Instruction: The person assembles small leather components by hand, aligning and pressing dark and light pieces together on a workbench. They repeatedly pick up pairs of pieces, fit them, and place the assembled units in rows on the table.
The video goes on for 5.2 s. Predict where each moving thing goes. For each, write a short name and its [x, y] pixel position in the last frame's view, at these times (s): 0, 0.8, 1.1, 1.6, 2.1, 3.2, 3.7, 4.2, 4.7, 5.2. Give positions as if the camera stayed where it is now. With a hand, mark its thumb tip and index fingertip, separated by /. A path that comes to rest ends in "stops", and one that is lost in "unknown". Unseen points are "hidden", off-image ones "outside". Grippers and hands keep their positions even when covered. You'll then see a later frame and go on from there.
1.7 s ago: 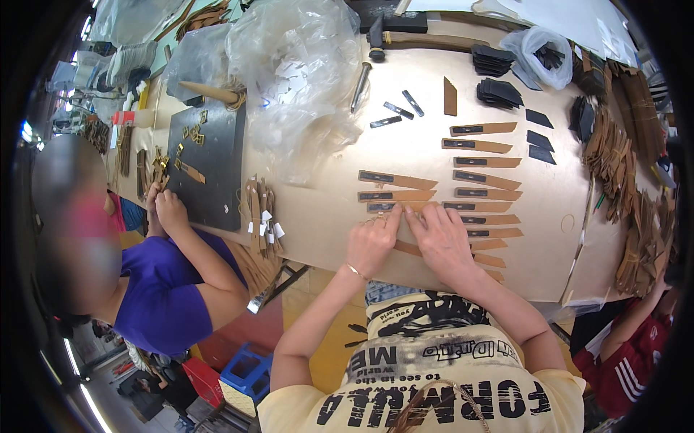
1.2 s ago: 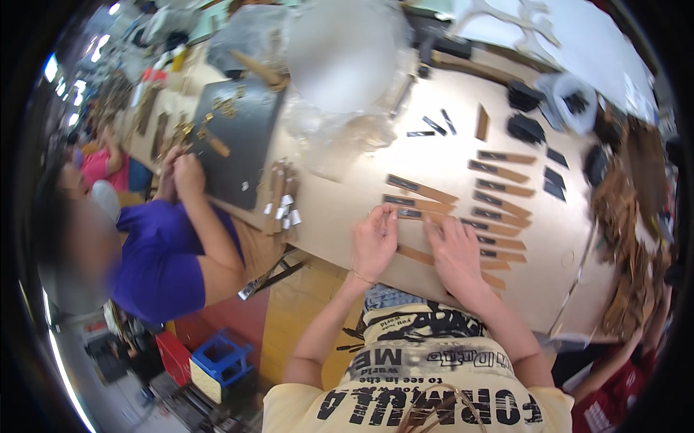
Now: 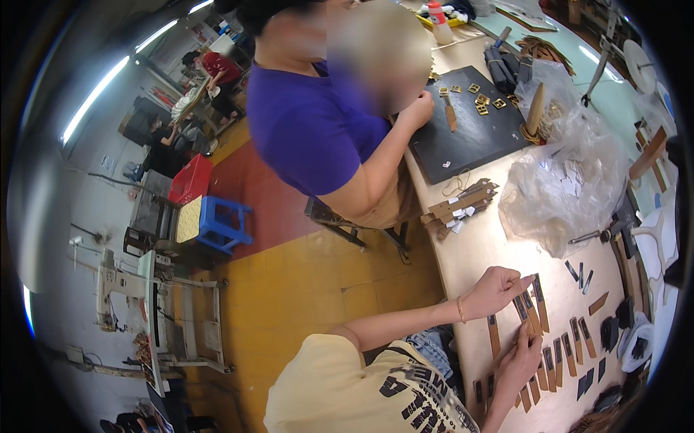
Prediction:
left hand: [531, 279]/[503, 296] [471, 323]/[484, 318] [459, 321]/[483, 318] [474, 313]/[485, 308] [462, 321]/[484, 321] [455, 215]/[457, 212] [519, 352]/[520, 355] outside outside outside
right hand: [519, 347]/[526, 324] [491, 365]/[499, 340] [476, 358]/[486, 336] [472, 356]/[488, 334] [472, 355]/[488, 335] [469, 352]/[484, 332] outside [443, 427]/[444, 429] [431, 418]/[431, 419] [450, 430]/[451, 430]

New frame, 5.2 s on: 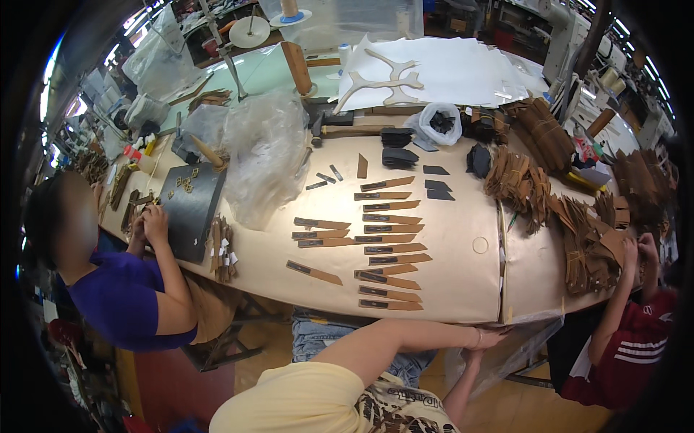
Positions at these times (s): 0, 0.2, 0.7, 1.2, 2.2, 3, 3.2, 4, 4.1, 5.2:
stack of black leather pieces: hidden hidden hidden hidden hidden [401, 160] [401, 161] [398, 138] [393, 169] [403, 233]
left hand: [485, 350]/[510, 332] [483, 369]/[512, 346] [350, 301]/[360, 287] [344, 293]/[359, 281] [309, 211]/[372, 287] [346, 248]/[357, 252] [347, 246]/[356, 248] [334, 203]/[348, 203] [334, 190]/[358, 197] [396, 220]/[417, 232]
right hand: [472, 332]/[475, 330] [492, 348]/[494, 346] [520, 289]/[527, 280] [385, 308]/[389, 287] [451, 167]/[454, 159] [401, 166]/[410, 154] [403, 167]/[408, 156] [406, 146]/[410, 145] [411, 171]/[412, 168] [440, 240]/[444, 235]

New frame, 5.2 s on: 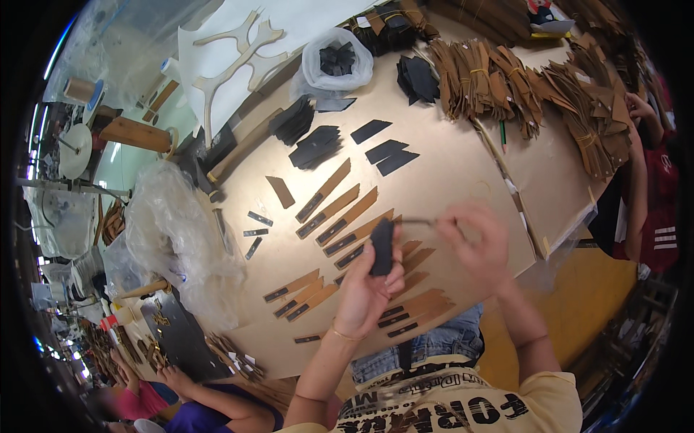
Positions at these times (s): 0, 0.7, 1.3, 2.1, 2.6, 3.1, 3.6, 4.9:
stack of black leather pieces: [382, 247] [411, 239] [417, 245] [421, 238] [367, 230] [405, 239] [430, 252] [436, 285]
black slanted leather piece: [414, 221] [416, 180] stops
black slanted leather piece: hidden hidden [424, 231] [428, 198] stops
left hand: [364, 240]/[397, 229] [395, 240]/[420, 229] [401, 245]/[427, 239] [401, 241]/[429, 234] [354, 233]/[375, 217] [391, 241]/[414, 229] [413, 250]/[440, 248] [422, 277]/[447, 280]
right hand: [433, 231]/[433, 222] [423, 242]/[424, 210] [428, 245]/[433, 226] [424, 252]/[427, 222] [445, 226]/[448, 217] [449, 212]/[450, 196] [433, 265]/[439, 242] [444, 290]/[447, 266]

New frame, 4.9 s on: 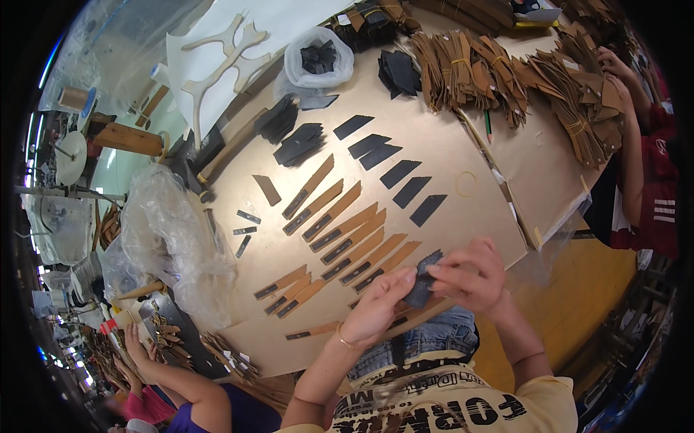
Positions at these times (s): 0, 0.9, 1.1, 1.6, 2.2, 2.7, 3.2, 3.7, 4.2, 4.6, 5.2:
stack of black leather pieces: [423, 278] [377, 277] [377, 272] [404, 269] [348, 258] [413, 271] [427, 279] [426, 280] [422, 280] [393, 267] [435, 274]
black slanted leather piece: [411, 192] [393, 186] [395, 185] [402, 182] stops
black slanted leather piece: hidden hidden hidden hidden [440, 234] [435, 216] stops
black slanted leather piece: hidden hidden hidden hidden hidden hidden hidden hidden [476, 293] [453, 229] [457, 229]
left hand: [408, 271]/[434, 273] [364, 273]/[388, 259] [363, 267]/[385, 251] [396, 270]/[415, 256] [336, 256]/[356, 239] [400, 270]/[420, 256] [418, 281]/[433, 272] [415, 279]/[433, 275] [404, 277]/[425, 266] [380, 268]/[399, 250] [420, 272]/[436, 261]
right hand: [431, 283]/[432, 258] [379, 213]/[382, 164] [388, 208]/[390, 158] [411, 284]/[413, 258] [447, 240]/[454, 230] [442, 238]/[451, 213] [432, 289]/[440, 270] [431, 288]/[443, 273] [444, 293]/[449, 285] [457, 225]/[465, 207] [459, 263]/[462, 239]

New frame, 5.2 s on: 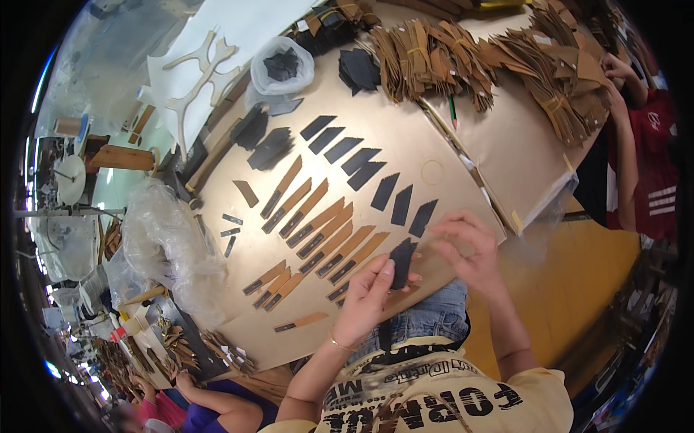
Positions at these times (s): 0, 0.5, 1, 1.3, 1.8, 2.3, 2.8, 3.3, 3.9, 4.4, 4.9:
stack of black leather pieces: [401, 263] [345, 219] [271, 149] stops
stack of black leather pieces: [249, 127] [249, 127] [249, 127] [249, 127] [256, 134] [255, 138] [266, 135] [265, 135] [247, 97] [370, 268] [415, 264]
left hand: [388, 262]/[407, 250] [335, 217]/[352, 211] [274, 154]/[272, 150] [260, 147]/[258, 143] [229, 182]/[227, 174] [247, 192]/[245, 183] [254, 156]/[253, 139] [258, 157]/[256, 141] [259, 149]/[254, 136] [328, 231]/[387, 250] [410, 264]/[425, 254]
right hand: [428, 252]/[429, 228] [426, 222]/[427, 205] [447, 178]/[449, 167] [363, 144]/[358, 132] [264, 136]/[261, 121] [262, 139]/[260, 127] [268, 127]/[267, 120] [269, 125]/[271, 119] [253, 102]/[248, 91] [400, 266]/[386, 250] [444, 185]/[443, 173]

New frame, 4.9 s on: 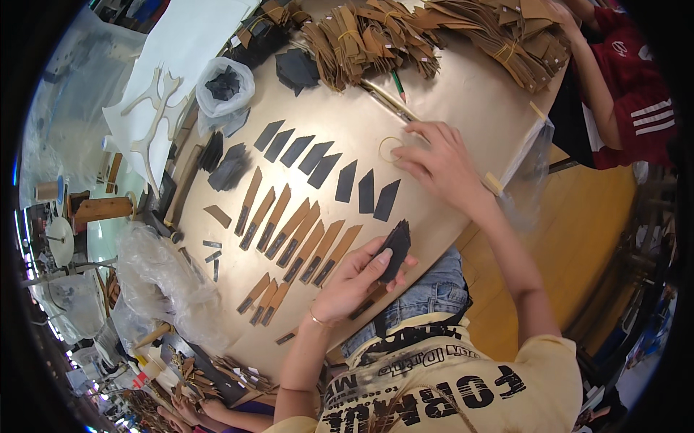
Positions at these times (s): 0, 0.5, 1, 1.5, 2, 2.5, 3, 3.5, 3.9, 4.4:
stack of black leather pieces: [393, 250] [403, 256] [406, 255] [374, 237] [410, 240] [362, 225] [408, 233] [364, 228] [324, 228] [354, 227]
black slanted leather piece: hidden hidden hidden [438, 240] [425, 224] [410, 206] stops
yellow rubber band: [390, 149] [390, 149] [390, 149] [390, 149] [390, 149] [390, 149] [390, 149] [390, 149] [390, 149] [447, 126]
left hand: [387, 250]/[403, 237] [412, 264]/[420, 244] [401, 259]/[418, 247] [378, 242]/[385, 227] [406, 251]/[417, 230] [364, 231]/[374, 210] [392, 237]/[409, 219] [352, 229]/[370, 212] [312, 231]/[327, 210] [343, 228]/[363, 209]
right hand: [408, 162]/[404, 150] [421, 254]/[426, 238] [416, 259]/[425, 237] [448, 237]/[453, 225] [419, 256]/[427, 230] [432, 237]/[439, 229] [417, 248]/[426, 212] [421, 232]/[426, 221] [415, 184]/[421, 166] [437, 128]/[444, 120]

